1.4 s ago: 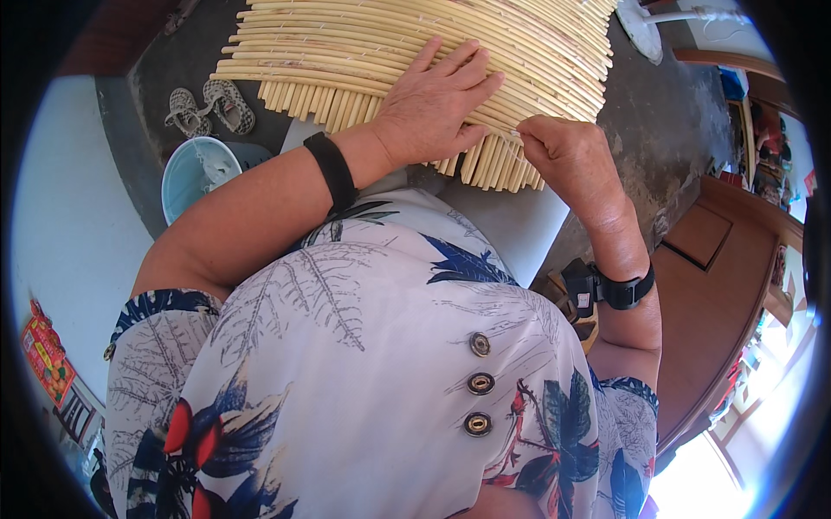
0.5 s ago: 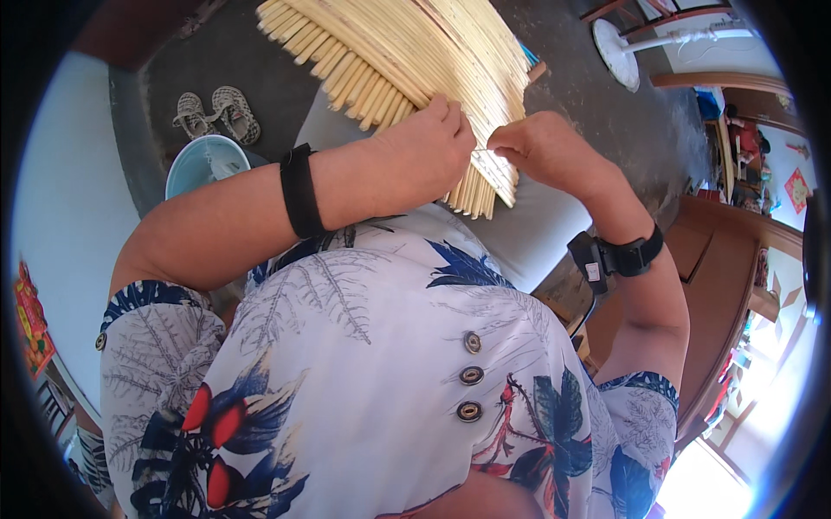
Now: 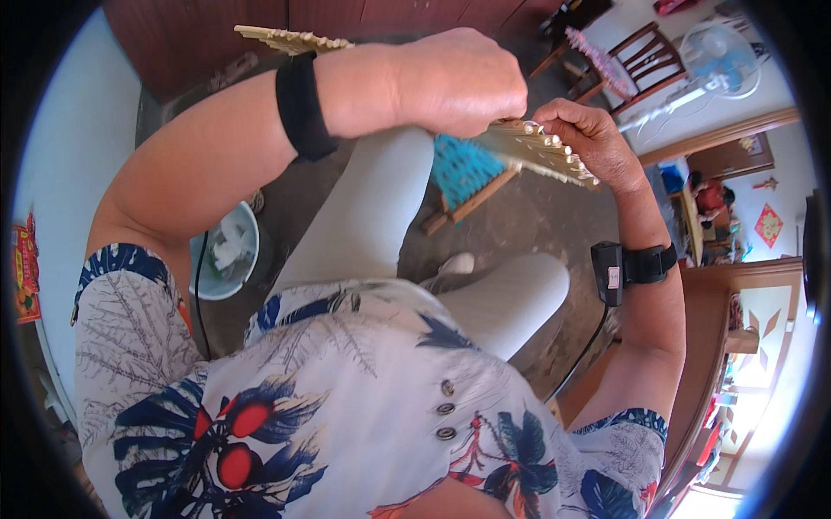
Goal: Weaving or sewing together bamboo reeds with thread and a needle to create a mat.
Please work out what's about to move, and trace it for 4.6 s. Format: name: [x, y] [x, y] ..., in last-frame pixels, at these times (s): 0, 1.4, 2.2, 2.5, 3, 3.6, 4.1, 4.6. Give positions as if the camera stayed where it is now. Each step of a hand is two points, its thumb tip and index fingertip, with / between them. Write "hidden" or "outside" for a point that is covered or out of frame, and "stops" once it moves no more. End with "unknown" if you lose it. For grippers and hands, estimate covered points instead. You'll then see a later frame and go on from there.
bamboo reed mat: [500, 136] [506, 114] [462, 160] [466, 177] [465, 191] stops
left hand: [473, 118]/[484, 111] [563, 78]/[584, 71] [480, 124]/[496, 113] [486, 144]/[503, 131] [481, 154]/[502, 146] [480, 159]/[505, 147] [490, 163]/[499, 149] [490, 165]/[500, 150]
right hand: [541, 123]/[535, 125] [587, 124]/[578, 97] [505, 149]/[499, 140] [507, 168]/[498, 153] [501, 176]/[491, 164] [498, 174]/[490, 164] [498, 175]/[488, 166] [492, 179]/[485, 170]

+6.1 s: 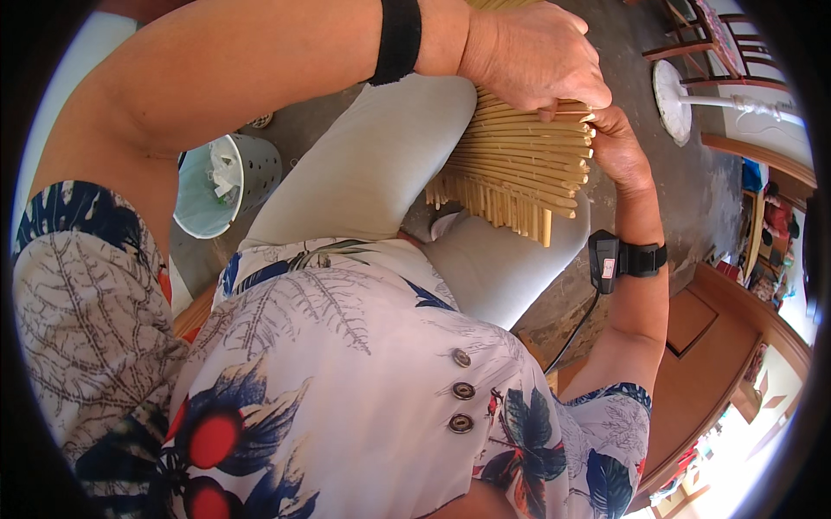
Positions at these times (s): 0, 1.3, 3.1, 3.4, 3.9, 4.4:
bamboo reed mat: [509, 149] [509, 152] [507, 157] [507, 156] [506, 152] [514, 61]
left hand: [568, 116]/[572, 105] [565, 114]/[568, 103] [561, 121]/[567, 110] [563, 124]/[569, 112] [549, 119]/[570, 104] [637, 8]/outside
right hand: [563, 120]/[548, 111] [560, 130]/[552, 110] [552, 146]/[550, 130] [545, 148]/[548, 118] [552, 137]/[545, 110] [669, 215]/[698, 211]

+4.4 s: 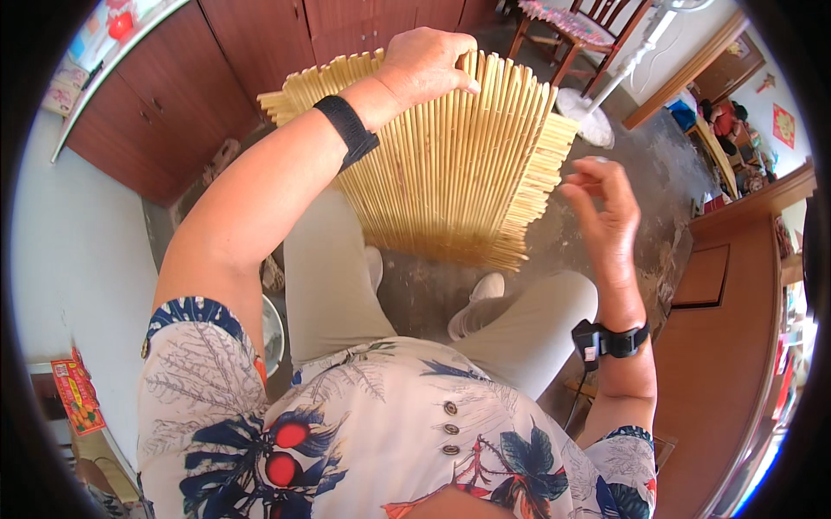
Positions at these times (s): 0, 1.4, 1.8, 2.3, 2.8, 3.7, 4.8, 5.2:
bamboo reed mat: [428, 162] [537, 129] [547, 134] [544, 140] [520, 143] [500, 120] [452, 81] [460, 81]

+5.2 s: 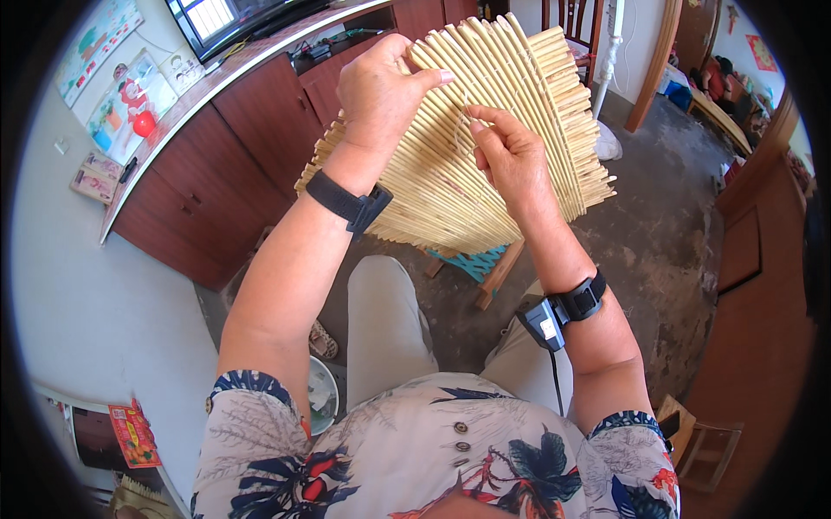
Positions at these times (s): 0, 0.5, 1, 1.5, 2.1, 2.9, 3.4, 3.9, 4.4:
bamboo reed mat: [452, 153] [451, 156] [453, 158] [453, 158] [543, 272] [484, 341] [498, 347] [496, 349] [504, 351]
needle with white thread: [467, 117] [465, 116] [465, 117] [467, 120] [561, 277] hidden hidden hidden hidden
left hand: [450, 71]/[421, 62] [452, 77]/[422, 67] [456, 78]/[425, 69] [458, 82]/[425, 69] [506, 286]/[533, 223] [458, 419]/[502, 360] [472, 418]/[514, 373] [473, 418]/[513, 376] [476, 428]/[519, 378]
right hand: [470, 128]/[463, 114] [469, 126]/[462, 115] [472, 127]/[462, 116] [475, 126]/[465, 118] [561, 293]/[552, 275] [565, 396]/[561, 367] [581, 406]/[575, 376] [585, 408]/[576, 377] [591, 408]/[580, 376]

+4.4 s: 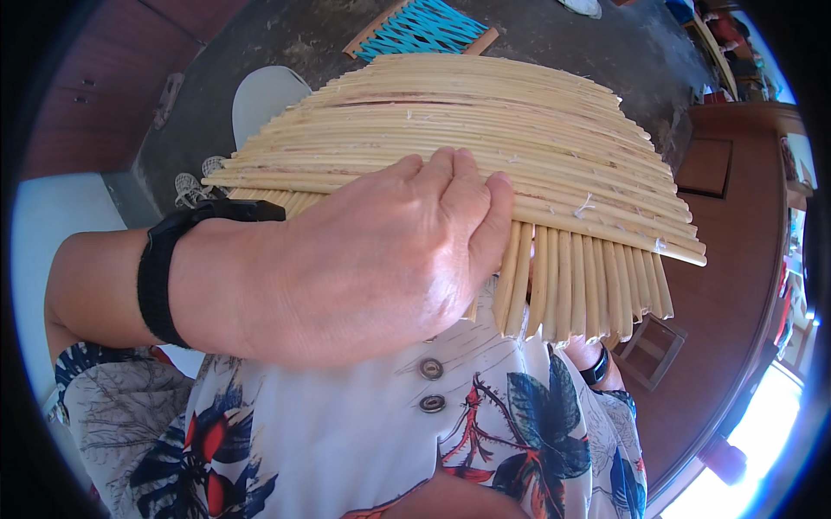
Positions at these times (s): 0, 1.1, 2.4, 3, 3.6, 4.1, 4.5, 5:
bamboo reed mat: [461, 145] [487, 142] [486, 140] [481, 130] [466, 136] [476, 134] [454, 14] [369, 49]
needle with white thread: hidden hidden hidden hidden [533, 195] [546, 165] [497, 51] [392, 89]
left hand: [420, 262]/[484, 188] [443, 262]/[510, 187] [446, 257]/[515, 186] [452, 258]/[515, 189] [454, 262]/[507, 198] [469, 245]/[525, 182] [396, 74]/[472, 51] [327, 121]/[363, 92]
right hand: [569, 250]/[552, 205] [590, 252]/[565, 206] [594, 242]/[561, 194] [595, 252]/[563, 201] [593, 238]/[556, 192] [567, 242]/[550, 219] [690, 137]/[688, 109] [400, 99]/[383, 83]

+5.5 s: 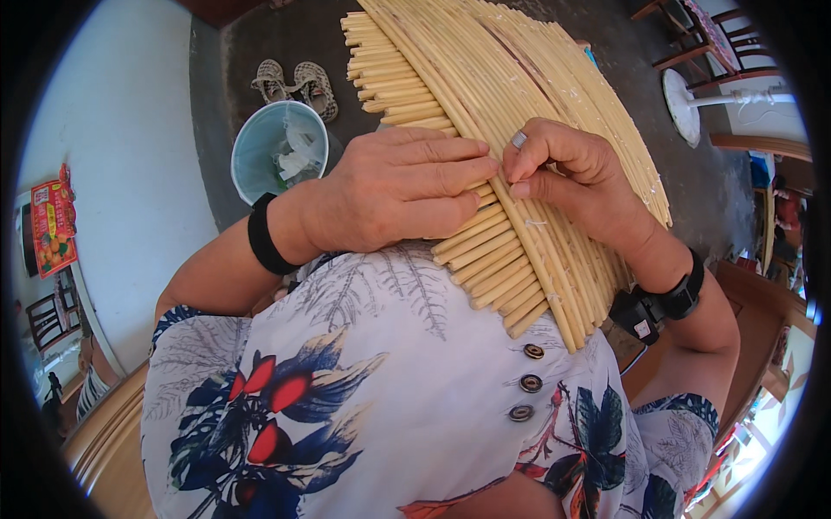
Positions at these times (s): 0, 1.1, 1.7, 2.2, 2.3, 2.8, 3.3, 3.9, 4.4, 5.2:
bamboo reed mat: [509, 123] [470, 93] [459, 98] [451, 103] [453, 100] [461, 102] [460, 106] [488, 115] [487, 118] [476, 116]
needle with white thread: [508, 183] [471, 146] [464, 142] [489, 114] [473, 121] [600, 95] [586, 54] [641, 25] [560, 103] [514, 155]
left hand: [452, 212]/[458, 199] [425, 169]/[437, 157] [417, 167]/[430, 153] [415, 167]/[427, 152] [416, 164]/[429, 151] [427, 165]/[436, 154] [427, 172]/[438, 157] [443, 175]/[446, 166] [444, 177]/[447, 167] [438, 179]/[440, 170]
right hand: [510, 187]/[519, 182] [472, 149]/[480, 140] [466, 148]/[471, 134] [489, 114]/[494, 104] [493, 105]/[495, 94] [583, 91]/[589, 91] [573, 55]/[569, 54] [633, 56]/[610, 53] [565, 99]/[555, 94] [548, 169]/[528, 143]

